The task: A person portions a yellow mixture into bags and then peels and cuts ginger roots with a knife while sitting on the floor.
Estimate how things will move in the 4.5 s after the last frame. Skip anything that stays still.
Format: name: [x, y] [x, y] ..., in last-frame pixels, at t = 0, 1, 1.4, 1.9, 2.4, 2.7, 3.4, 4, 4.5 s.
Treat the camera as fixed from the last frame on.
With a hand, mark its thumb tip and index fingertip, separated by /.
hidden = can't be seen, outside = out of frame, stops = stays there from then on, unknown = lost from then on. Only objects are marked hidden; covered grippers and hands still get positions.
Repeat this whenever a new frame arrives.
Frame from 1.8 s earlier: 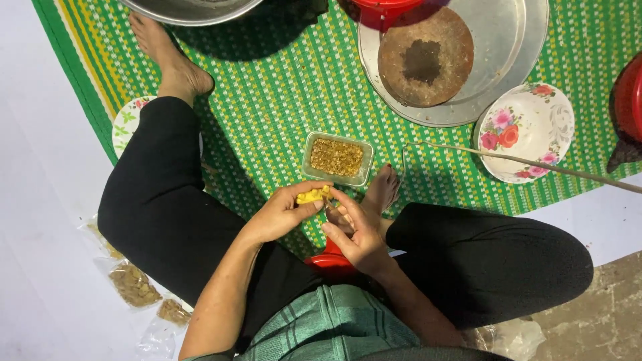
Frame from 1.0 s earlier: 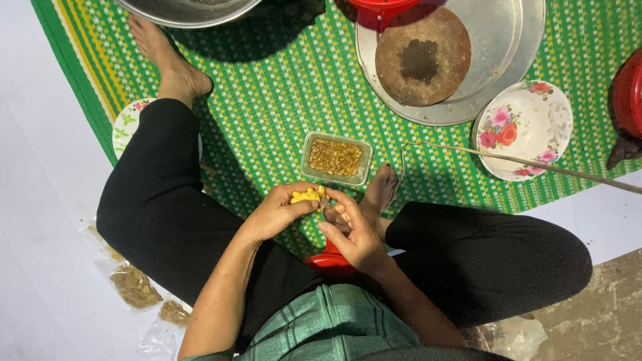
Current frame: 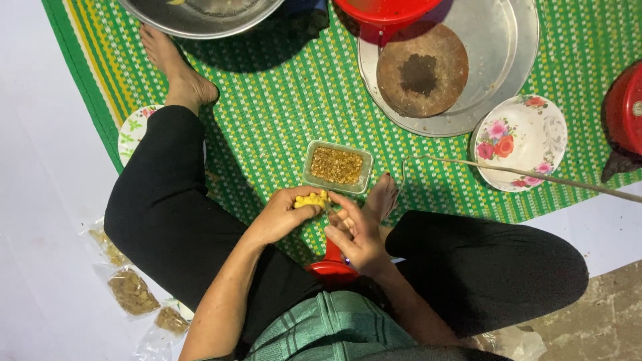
broad kitchen knife: [337, 222] [336, 220] [332, 220] [337, 220] [341, 215] [338, 221] [338, 221] [343, 219] [354, 216]
left hand: [317, 211]/[325, 199] [320, 213]/[327, 193] [321, 215]/[328, 195] [320, 211]/[329, 191] [319, 213]/[326, 194] [319, 215]/[326, 199] [324, 215]/[332, 193] [327, 211]/[332, 184] [319, 204]/[325, 180]
right hand: [329, 228]/[331, 194] [328, 228]/[333, 194] [321, 227]/[326, 195] [330, 226]/[333, 195] [338, 222]/[335, 195] [331, 227]/[331, 196] [337, 226]/[336, 192] [332, 223]/[337, 194] [352, 217]/[343, 193]

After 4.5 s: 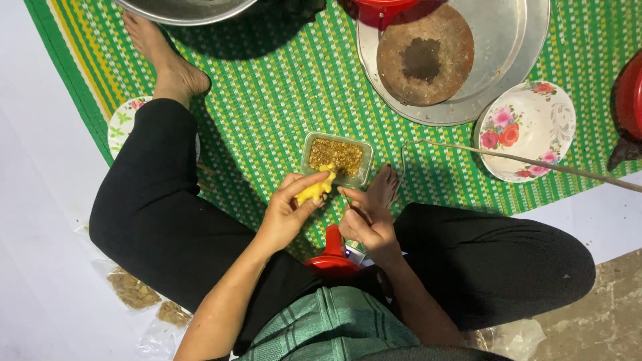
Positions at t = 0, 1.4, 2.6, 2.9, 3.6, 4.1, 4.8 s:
peeled yellow ginger piece: [316, 188] [320, 182] [321, 186] [329, 196] [328, 194] [321, 195] [318, 198]
broad kitchen knife: [353, 211] [353, 212] [351, 208] [352, 208] [348, 209] [342, 217] [342, 216]
left hand: [317, 198]/[322, 173] [316, 192]/[320, 180] [325, 200]/[316, 158] [323, 197]/[331, 171] [321, 200]/[329, 180] [332, 207]/[328, 179] [331, 209]/[326, 182]
right hand: [351, 211]/[342, 187] [347, 216]/[340, 186] [352, 209]/[342, 182] [353, 213]/[346, 181] [351, 219]/[343, 186] [326, 228]/[339, 189] [323, 223]/[334, 196]

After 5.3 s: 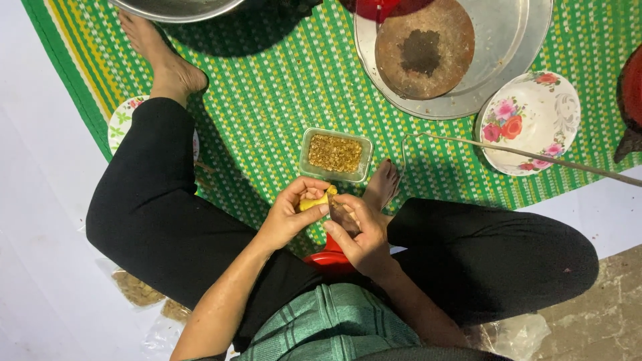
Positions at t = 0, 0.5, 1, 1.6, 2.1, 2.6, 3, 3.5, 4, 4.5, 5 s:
left hand: [330, 211]/[328, 187] [324, 204]/[326, 183] [317, 199]/[324, 182] [325, 205]/[328, 182] [326, 206]/[327, 183] [327, 204]/[327, 181] [318, 198]/[326, 184] [318, 197]/[325, 181] [321, 203]/[326, 184] [321, 200]/[326, 182] [326, 206]/[327, 184]
right hand: [324, 223]/[334, 199] [325, 225]/[333, 194] [338, 223]/[340, 193] [323, 224]/[333, 188] [323, 220]/[331, 188] [323, 221]/[330, 188] [323, 221]/[329, 190] [332, 225]/[336, 188] [322, 222]/[328, 190] [330, 224]/[334, 193] [329, 226]/[333, 196]

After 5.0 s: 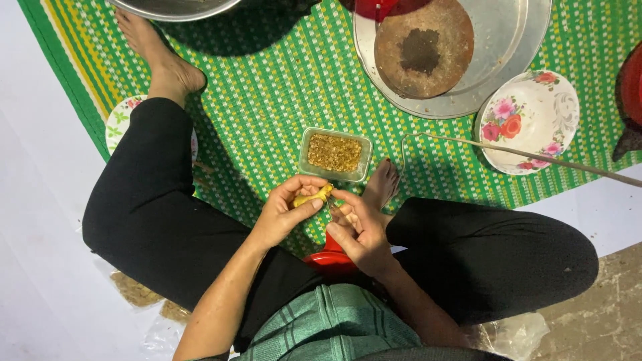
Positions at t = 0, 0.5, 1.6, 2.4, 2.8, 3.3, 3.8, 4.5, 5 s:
peeled yellow ginger piece: [315, 197] [312, 197] [317, 194] [312, 184] [304, 181] [300, 181] [293, 175] [296, 179] [290, 175]
broad kitchen knife: [336, 215] [336, 213] [340, 209] [342, 200] [341, 196] [345, 190] [325, 189] [343, 215] [335, 212]
left hand: [325, 207]/[326, 184] [322, 206]/[324, 185] [309, 195]/[319, 179] [304, 184]/[317, 186] [294, 166]/[314, 175] [286, 164]/[308, 172] [320, 188]/[306, 172] [320, 190]/[306, 178] [314, 187]/[301, 176]
right hand: [328, 227]/[332, 197] [325, 223]/[330, 196] [338, 216]/[334, 188] [342, 209]/[341, 181] [339, 201]/[340, 175] [344, 192]/[341, 167] [328, 191]/[335, 157] [323, 148]/[326, 137] [351, 198]/[352, 176]

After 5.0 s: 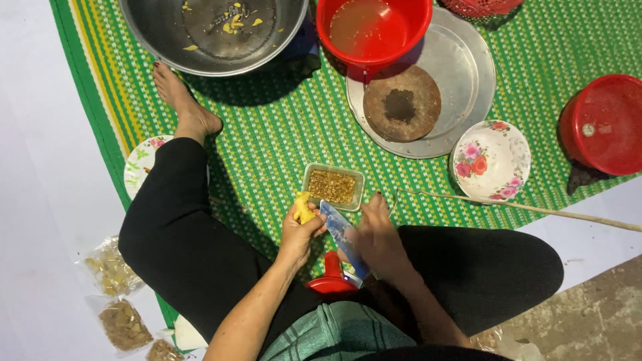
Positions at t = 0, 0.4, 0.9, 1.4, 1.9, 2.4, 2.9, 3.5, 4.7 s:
peeled yellow ginger piece: [303, 207] [305, 214] [318, 241] [333, 282] [346, 279] [285, 214] [302, 188] [379, 165] [393, 70]
broad kitchen knife: [344, 240] [358, 241] [415, 289] [507, 287] [609, 288] outside [540, 217] [376, 187] [377, 195]
clear plastic tub of ginger peelings: [333, 187] [333, 187] [333, 187] [333, 187] [333, 187] [333, 187] [329, 195] [363, 187] [360, 174]
left hand: [325, 217]/[313, 208] [313, 209]/[318, 204] [304, 218]/[311, 194] [308, 211]/[337, 202] [331, 239]/[338, 218] [287, 207]/[277, 204] [289, 198]/[287, 193] [350, 177]/[355, 177] [337, 107]/[345, 93]
right hand: [360, 222]/[359, 205] [365, 279]/[373, 236] [428, 320]/[443, 279] outside/[521, 313] [586, 318]/[577, 287] outside [560, 213]/[545, 186] [389, 189]/[377, 181] [380, 201]/[375, 218]

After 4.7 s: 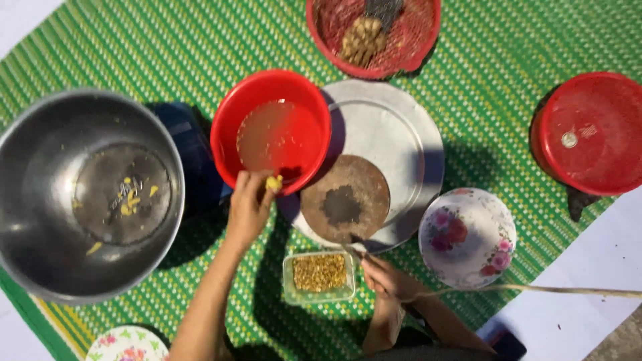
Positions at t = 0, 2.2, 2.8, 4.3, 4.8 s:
peeled yellow ginger piece: [273, 183] [249, 134] stops
broad kitchen knife: [361, 253] hidden [331, 263] [337, 264] [338, 266]
knobbly unpeeled ginger root: [362, 40] [362, 40] [377, 12] [354, 12] [346, 15]
right hand: [366, 259]/[367, 280] [339, 272]/[327, 260] [341, 273]/[329, 260] [352, 278]/[338, 265] [352, 283]/[338, 269]

